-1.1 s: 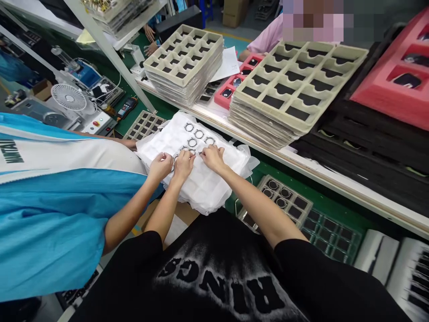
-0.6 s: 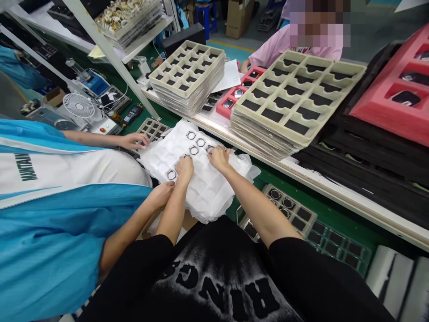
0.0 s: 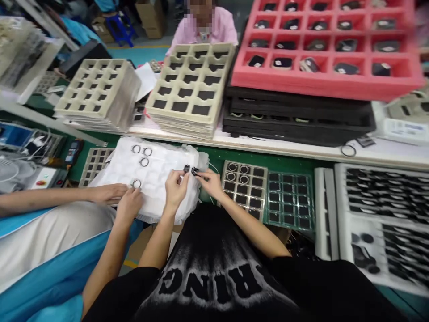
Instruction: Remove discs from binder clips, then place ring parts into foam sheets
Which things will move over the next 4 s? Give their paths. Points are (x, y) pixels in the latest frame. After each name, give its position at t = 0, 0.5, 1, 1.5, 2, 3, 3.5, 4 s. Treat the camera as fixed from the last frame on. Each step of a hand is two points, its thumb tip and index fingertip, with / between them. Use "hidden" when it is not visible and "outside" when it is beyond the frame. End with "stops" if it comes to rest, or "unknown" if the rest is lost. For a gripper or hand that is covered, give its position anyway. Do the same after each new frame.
black ring parts: (186, 169) (229, 186) (228, 194) stops
black ring parts: (195, 171) (243, 189) (243, 198) stops
white foam sheet tray: (151, 179) (151, 179) (151, 179) (151, 179) (157, 181) (132, 172) (137, 176) (140, 179)
left hand: (188, 174)/(187, 177) (233, 189)/(231, 191) (232, 200)/(228, 200) (231, 208)/(232, 201) (187, 198)/(181, 197) (150, 203)/(140, 193) (165, 207)/(161, 196) (184, 204)/(171, 191)
right hand: (196, 176)/(195, 174) (245, 192)/(242, 193) (245, 204)/(242, 202) (245, 210)/(242, 203) (228, 206)/(224, 201) (171, 191)/(165, 185) (183, 189)/(180, 189) (186, 186)/(191, 187)

